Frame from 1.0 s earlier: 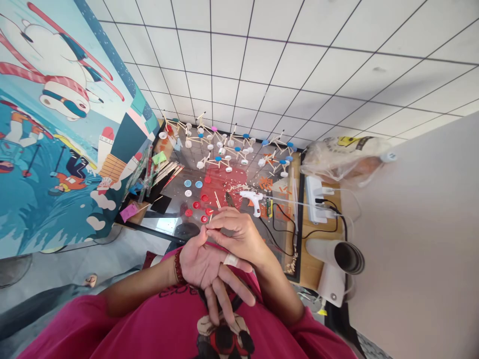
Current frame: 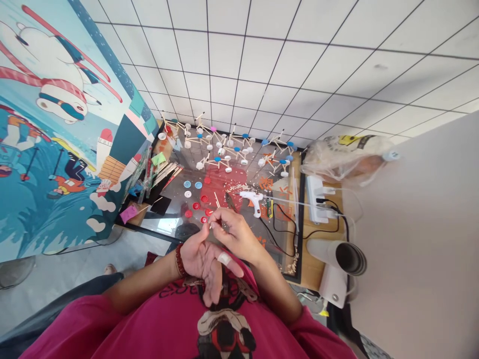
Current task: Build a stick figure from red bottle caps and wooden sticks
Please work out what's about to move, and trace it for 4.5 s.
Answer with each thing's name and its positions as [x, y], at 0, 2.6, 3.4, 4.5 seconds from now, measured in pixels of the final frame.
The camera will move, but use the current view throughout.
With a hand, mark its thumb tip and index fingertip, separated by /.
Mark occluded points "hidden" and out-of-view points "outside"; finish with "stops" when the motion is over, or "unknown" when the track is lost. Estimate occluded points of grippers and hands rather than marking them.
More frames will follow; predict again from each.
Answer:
left hand: [213, 223]/[237, 284] [203, 277]/[207, 232] [173, 210]/[222, 216] [120, 187]/[127, 176]
right hand: [214, 223]/[212, 228] [229, 227]/[227, 237] [209, 241]/[200, 231] [324, 211]/[315, 220]

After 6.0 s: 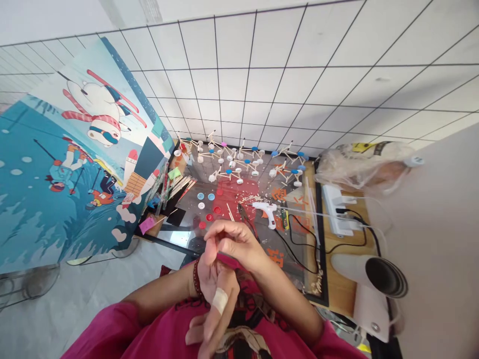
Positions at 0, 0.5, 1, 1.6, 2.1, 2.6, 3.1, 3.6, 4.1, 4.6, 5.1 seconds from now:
right hand: [215, 245]/[211, 247] [218, 252]/[206, 236] [219, 223]/[215, 230] [206, 241]/[209, 240] [212, 231]/[216, 232] [217, 217]/[220, 234] [240, 229]/[234, 228] [225, 237]/[228, 231] [232, 228]/[227, 228] [239, 224]/[234, 224] [252, 229]/[255, 241]

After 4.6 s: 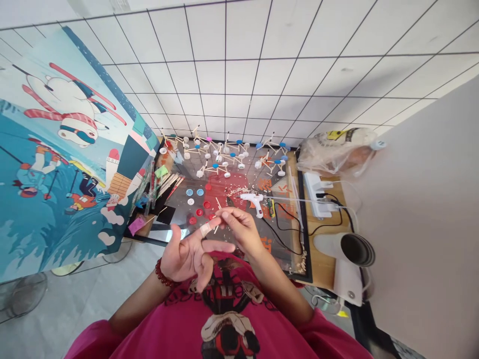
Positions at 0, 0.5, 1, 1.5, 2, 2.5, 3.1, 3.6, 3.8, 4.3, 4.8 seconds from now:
red bottle cap: hidden hidden [207, 225] [207, 225] [208, 224] [189, 219] [194, 225] [199, 226] [201, 226] [202, 229] [205, 232]
red bottle cap on a wooden stick: hidden hidden [211, 217] [212, 216] [224, 230] [220, 231] [220, 230] [212, 227] [209, 228] [207, 230] [211, 232]
left hand: [183, 224]/[220, 220] [192, 214]/[201, 211] [198, 228]/[196, 216] [192, 228]/[191, 218] [210, 229]/[212, 219] [187, 222]/[190, 217] [197, 232]/[194, 220] [201, 235]/[198, 213] [202, 236]/[199, 212] [205, 240]/[202, 225] [209, 244]/[205, 228]
right hand: [222, 214]/[218, 215] [235, 219]/[239, 229] [230, 236]/[227, 233] [214, 221]/[210, 214] [224, 234]/[222, 228] [239, 222]/[240, 217] [224, 235]/[223, 231] [220, 227]/[219, 233] [217, 228]/[216, 234] [217, 234]/[211, 235] [216, 232]/[217, 236]

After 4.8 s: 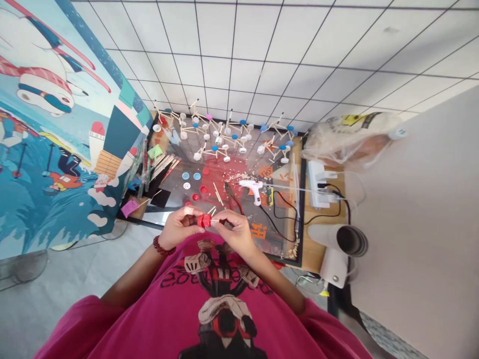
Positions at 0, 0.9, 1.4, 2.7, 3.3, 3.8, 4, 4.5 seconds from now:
red bottle cap: [201, 220] [200, 220] [199, 230] [204, 249] [204, 245] [204, 248] stops
red bottle cap on a wooden stick: [207, 220] [205, 221] [205, 230] [209, 248] [209, 244] [210, 247] stops
left hand: [204, 232]/[201, 216] [202, 230]/[198, 214] [205, 236]/[204, 226] [215, 261]/[217, 244] [214, 255]/[215, 242] [212, 261]/[216, 236] [211, 258]/[216, 243] [214, 260]/[216, 243]
right hand: [212, 221]/[213, 225] [215, 225]/[207, 226] [215, 229]/[209, 234] [214, 247]/[218, 258] [214, 245]/[213, 253] [218, 246]/[214, 252] [216, 248]/[214, 254] [215, 248]/[216, 258]

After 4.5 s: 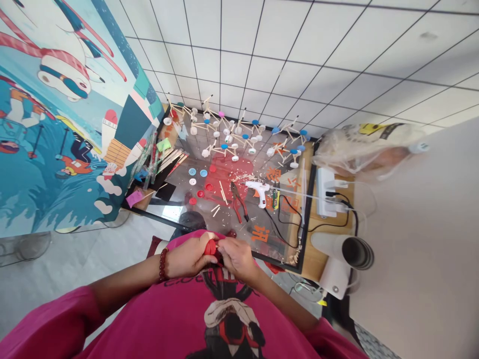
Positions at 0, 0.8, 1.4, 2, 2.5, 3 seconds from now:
red bottle cap: [208, 247] [212, 237] [212, 246] [212, 228] [216, 234] [215, 233]
red bottle cap on a wooden stick: [213, 247] hidden hidden [217, 229] [220, 236] [219, 235]
left hand: [217, 258]/[219, 241] [233, 241]/[245, 242] [233, 251]/[248, 251] [217, 240]/[216, 221] [218, 239]/[219, 227] [218, 240]/[218, 228]
right hand: [219, 246]/[219, 256] [219, 242]/[214, 256] [219, 250]/[208, 258] [222, 239]/[223, 224] [221, 239]/[216, 226] [224, 237]/[213, 231]

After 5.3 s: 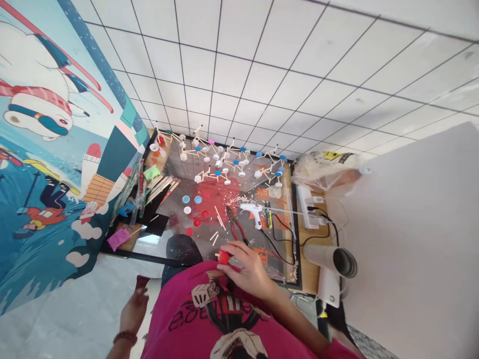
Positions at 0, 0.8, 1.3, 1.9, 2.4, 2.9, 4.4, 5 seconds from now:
red bottle cap: [222, 256] [238, 283] [236, 292] [239, 279] [237, 278] [237, 280] [235, 275] [234, 272]
red bottle cap on a wooden stick: [226, 257] [242, 285] [240, 293] [244, 281] [242, 280] [242, 281] [240, 276] [239, 272]
left hand: [155, 277]/[151, 276] [237, 291]/[233, 268] [237, 297]/[240, 283] [240, 286]/[226, 268] [241, 287]/[231, 260] [239, 287]/[225, 259] [235, 274]/[229, 261] [235, 279]/[229, 261]
right hand: [221, 265]/[220, 252] [239, 291]/[238, 276] [237, 304]/[236, 289] [240, 292]/[243, 277] [240, 292]/[240, 272] [242, 291]/[242, 273] [237, 291]/[239, 268] [241, 283]/[240, 267]

